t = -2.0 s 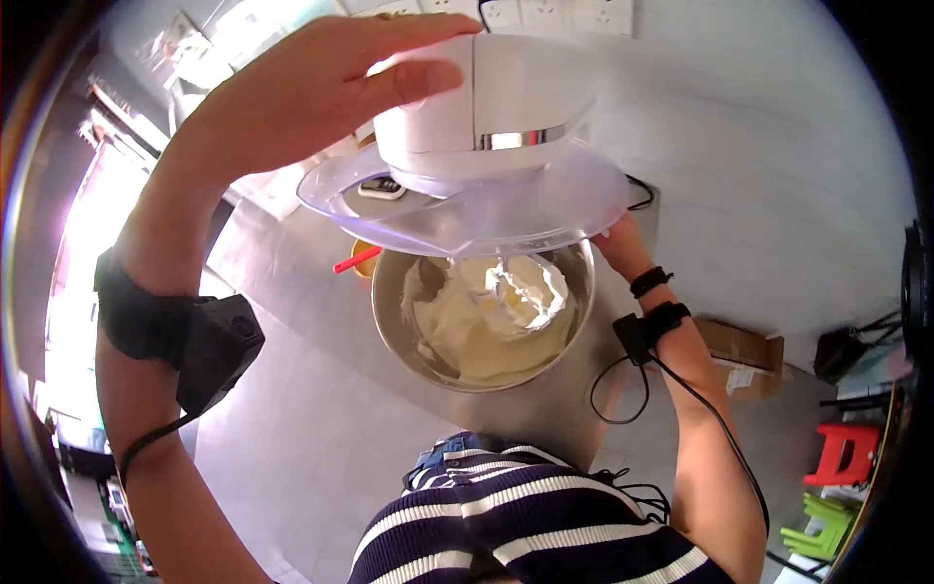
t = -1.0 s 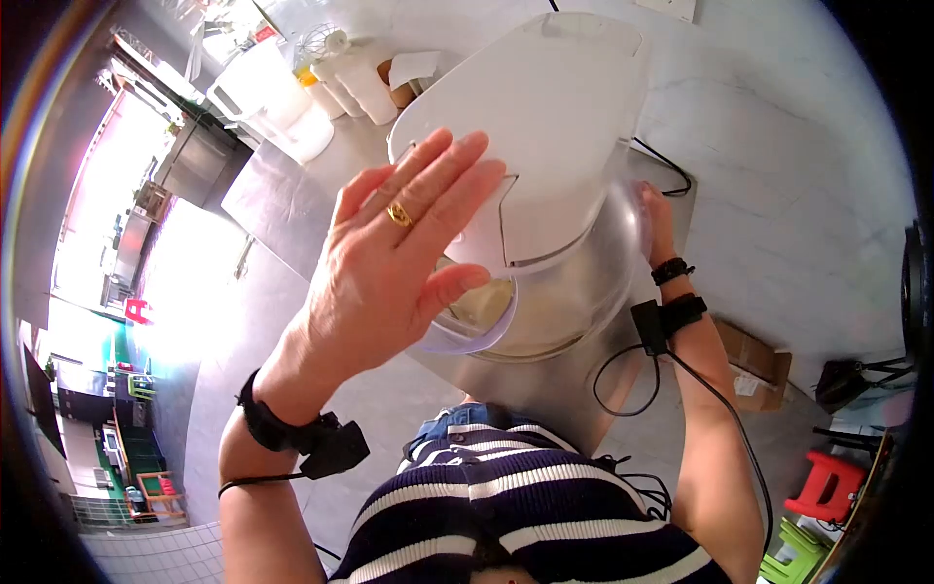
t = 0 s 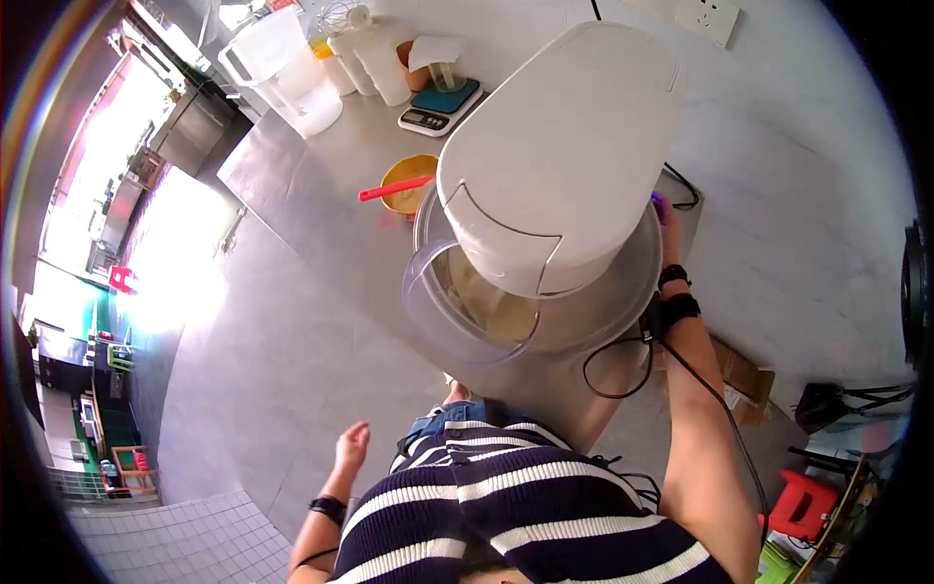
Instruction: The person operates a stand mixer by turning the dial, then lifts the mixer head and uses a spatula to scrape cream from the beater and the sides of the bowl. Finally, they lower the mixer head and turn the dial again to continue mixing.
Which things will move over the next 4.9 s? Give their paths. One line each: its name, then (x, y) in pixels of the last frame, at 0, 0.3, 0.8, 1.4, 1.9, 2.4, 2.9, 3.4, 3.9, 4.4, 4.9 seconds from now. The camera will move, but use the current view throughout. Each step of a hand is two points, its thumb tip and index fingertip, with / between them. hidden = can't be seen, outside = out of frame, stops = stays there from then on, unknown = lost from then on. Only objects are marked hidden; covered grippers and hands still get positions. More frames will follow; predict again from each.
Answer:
left hand: (366, 429)/(366, 424) (389, 448)/(393, 447) (393, 424)/(395, 421) stops

